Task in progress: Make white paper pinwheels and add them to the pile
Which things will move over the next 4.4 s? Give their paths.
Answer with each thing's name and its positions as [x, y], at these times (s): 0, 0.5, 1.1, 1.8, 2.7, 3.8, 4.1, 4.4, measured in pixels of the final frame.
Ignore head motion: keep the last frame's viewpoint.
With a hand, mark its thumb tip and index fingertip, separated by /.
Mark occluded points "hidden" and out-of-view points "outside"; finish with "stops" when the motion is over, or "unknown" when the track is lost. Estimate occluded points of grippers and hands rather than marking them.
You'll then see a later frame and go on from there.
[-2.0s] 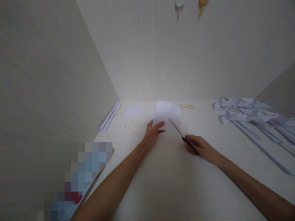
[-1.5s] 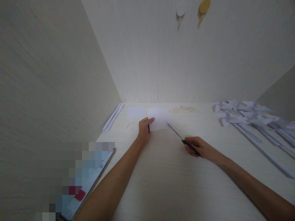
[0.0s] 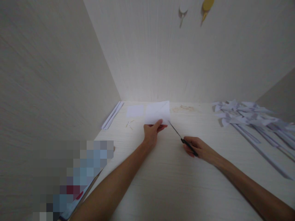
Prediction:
white paper square: [158, 113] [159, 113] [160, 114] [161, 114] [161, 115] [165, 117] [166, 118] [167, 118]
left hand: [163, 120]/[162, 121] [164, 120]/[163, 122] [165, 121]/[164, 124] [165, 121]/[164, 124] [165, 121]/[164, 125] [169, 124]/[168, 127] [171, 125]/[170, 129] [172, 126]/[170, 129]

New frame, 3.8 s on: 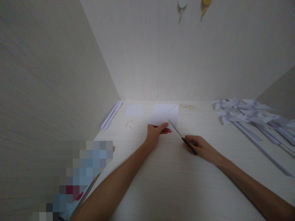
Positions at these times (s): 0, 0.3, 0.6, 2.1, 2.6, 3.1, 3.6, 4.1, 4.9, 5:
white paper square: [165, 116] [166, 116] [167, 117] [167, 116] [164, 119] [156, 112] [158, 110] stops
left hand: [169, 123]/[168, 126] [171, 124]/[170, 128] [172, 125]/[170, 128] [172, 126]/[169, 126] [150, 113]/[159, 115] [154, 115]/[152, 116] [158, 116]/[156, 117] [160, 117]/[159, 118] stops

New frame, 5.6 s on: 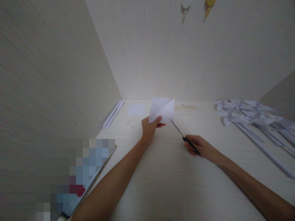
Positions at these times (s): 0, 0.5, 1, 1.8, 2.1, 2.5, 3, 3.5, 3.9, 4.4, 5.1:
white paper square: [162, 110] [163, 110] [163, 111] [162, 111] [162, 111] [165, 113] [165, 113] [167, 114] [169, 115] stops
left hand: [162, 117]/[160, 118] [162, 117]/[160, 118] [162, 117]/[160, 118] [162, 117]/[160, 118] [162, 117]/[160, 118] [164, 118]/[162, 121] [165, 119]/[163, 121] [166, 120]/[164, 123] [168, 121]/[166, 125] [169, 122]/[166, 125] [168, 123]/[166, 122]

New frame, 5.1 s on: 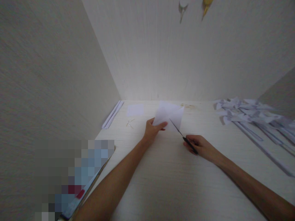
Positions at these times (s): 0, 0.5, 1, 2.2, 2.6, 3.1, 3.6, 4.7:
white paper square: [169, 117] [165, 120] [156, 113] [157, 110] stops
left hand: [168, 123]/[165, 122] [162, 121]/[162, 120] [149, 114]/[150, 116] [161, 117]/[161, 121] [162, 117]/[161, 120] [162, 117]/[162, 122] stops

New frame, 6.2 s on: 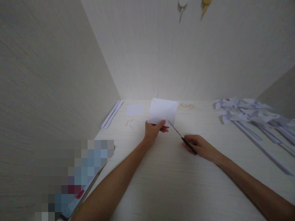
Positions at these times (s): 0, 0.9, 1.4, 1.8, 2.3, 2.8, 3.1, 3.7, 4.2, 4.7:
white paper square: [163, 112] [166, 115] [166, 116] stops
left hand: [166, 120]/[166, 126] [169, 122]/[169, 129] [170, 122]/[170, 130] stops

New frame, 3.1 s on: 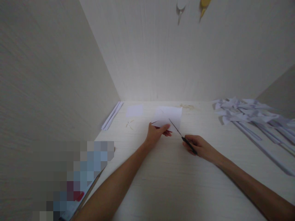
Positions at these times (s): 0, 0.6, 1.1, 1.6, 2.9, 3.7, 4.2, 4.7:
white paper square: [167, 118] [168, 117] [168, 117] [169, 117] [153, 116] [159, 111] [160, 115] [165, 117]
black-handled scissors: [182, 137] [182, 137] [182, 137] [182, 137] [176, 141] [183, 129] [175, 122] [185, 121]
left hand: [171, 124]/[169, 131] [171, 124]/[169, 131] [171, 125]/[170, 132] [171, 125]/[170, 132] [161, 120]/[160, 121] [161, 121]/[161, 125] [162, 123]/[161, 127] [165, 125]/[163, 128]
right hand: [181, 145]/[190, 149] [180, 144]/[190, 149] [180, 145]/[189, 148] [180, 145]/[189, 148] [180, 146]/[186, 148] [186, 132]/[187, 129] [179, 123]/[180, 122] [170, 122]/[170, 124]

